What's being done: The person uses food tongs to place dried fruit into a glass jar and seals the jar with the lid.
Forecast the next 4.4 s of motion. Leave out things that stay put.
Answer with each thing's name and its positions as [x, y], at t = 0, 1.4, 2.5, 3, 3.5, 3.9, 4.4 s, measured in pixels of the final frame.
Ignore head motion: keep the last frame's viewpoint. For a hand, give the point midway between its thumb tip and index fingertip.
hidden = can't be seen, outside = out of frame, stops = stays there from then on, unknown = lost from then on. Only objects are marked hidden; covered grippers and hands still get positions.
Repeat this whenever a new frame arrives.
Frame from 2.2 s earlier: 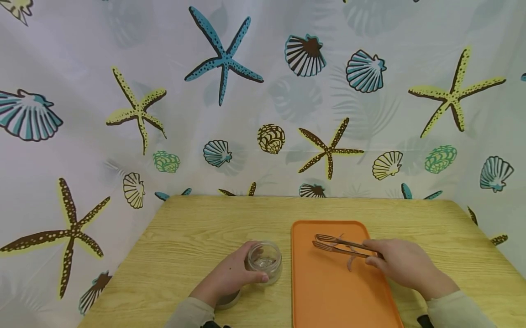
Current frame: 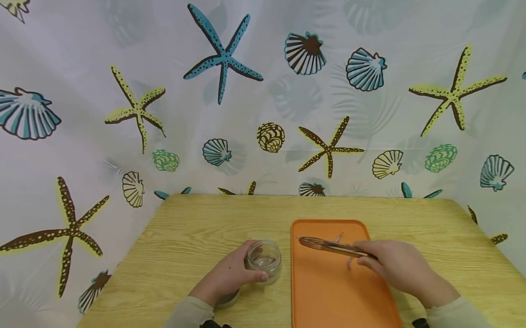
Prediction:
metal food tongs: [341, 249] [309, 252] [314, 252] [326, 249] [344, 247] [362, 250] [376, 251]
dried fruit sliver: [305, 241] [268, 248] hidden hidden hidden hidden hidden
right hand: [330, 247] [302, 248] [304, 247] [315, 245] [333, 246] [349, 248] [364, 251]

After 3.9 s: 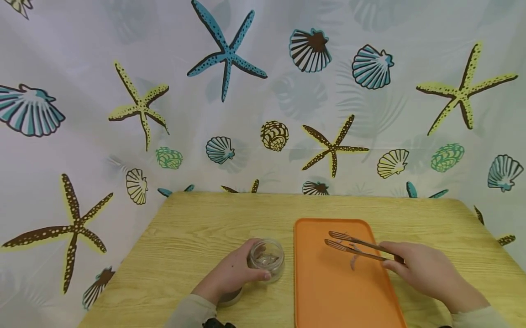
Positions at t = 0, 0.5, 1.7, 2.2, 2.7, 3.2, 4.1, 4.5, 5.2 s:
metal food tongs: [367, 250] [381, 251] [387, 255] [377, 252] [364, 252] [351, 250] [323, 254] [317, 256] [318, 253]
dried fruit sliver: [355, 246] [355, 246] [355, 246] [343, 242] [330, 242] [315, 241] [285, 248] [277, 251] hidden
right hand: [353, 247] [368, 251] [374, 254] [365, 252] [354, 252] [343, 249] [316, 250] [311, 252] [310, 249]

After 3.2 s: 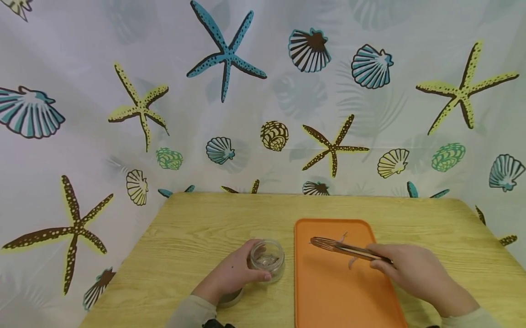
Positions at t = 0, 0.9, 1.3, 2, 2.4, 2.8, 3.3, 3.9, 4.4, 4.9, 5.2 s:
metal food tongs: [351, 251] [323, 254] [318, 256] [318, 253] [333, 252] [350, 256] [364, 259] [391, 259] [394, 264] [385, 264] [379, 266]
dried fruit sliver: [315, 241] [285, 248] [277, 251] hidden hidden hidden hidden hidden hidden hidden hidden
right hand: [344, 249] [316, 251] [311, 252] [310, 250] [324, 251] [341, 253] [352, 256] [377, 258] [380, 262] [372, 262] [368, 264]

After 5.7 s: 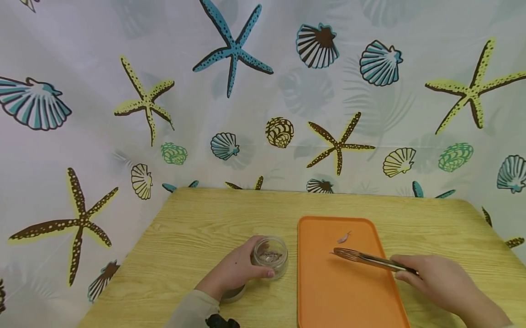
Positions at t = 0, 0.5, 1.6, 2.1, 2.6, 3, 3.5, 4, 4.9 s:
metal food tongs: [375, 261] [357, 256] [322, 250] [314, 248] [320, 247] [336, 247] [353, 247] [372, 249] [373, 245]
dried fruit sliver: [336, 252] [317, 248] [281, 245] [272, 244] hidden hidden hidden hidden hidden
right hand: [364, 259] [349, 253] [316, 248] [307, 246] [313, 245] [326, 245] [342, 247] [359, 248] [360, 245]

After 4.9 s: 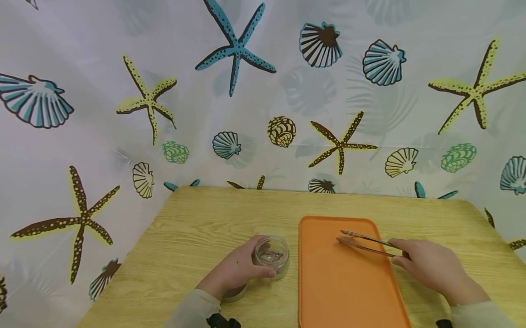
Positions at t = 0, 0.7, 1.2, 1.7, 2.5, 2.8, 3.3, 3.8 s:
metal food tongs: [375, 245] [374, 241] [365, 243] [351, 245] [317, 245] [315, 245] [316, 241] [378, 224]
dried fruit sliver: [345, 239] [342, 234] [330, 235] [311, 236] [277, 242] [275, 243] hidden hidden
right hand: [362, 245] [361, 244] [354, 244] [338, 243] [308, 243] [305, 243] [306, 242] [356, 232]

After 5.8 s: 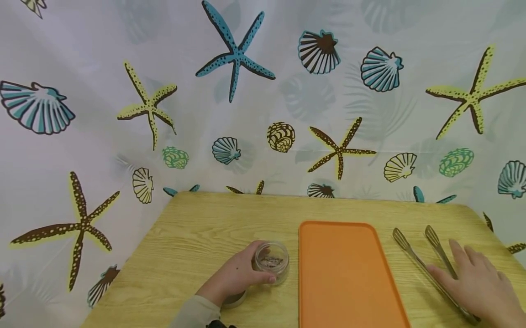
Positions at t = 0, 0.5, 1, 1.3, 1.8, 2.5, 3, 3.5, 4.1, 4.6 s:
round metal jar lid: [234, 299] [234, 299] [234, 299] [234, 299] [234, 299] [234, 299] [234, 299] [233, 288] [240, 272] [243, 258]
left hand: [259, 247] [260, 248] [260, 248] [260, 248] [260, 248] [258, 246] [231, 261] [223, 271] [230, 260] [237, 245]
right hand: [409, 244] [373, 241] [323, 238] [295, 238] [269, 247] [262, 248] [262, 246] [259, 246] [256, 245] [252, 247]

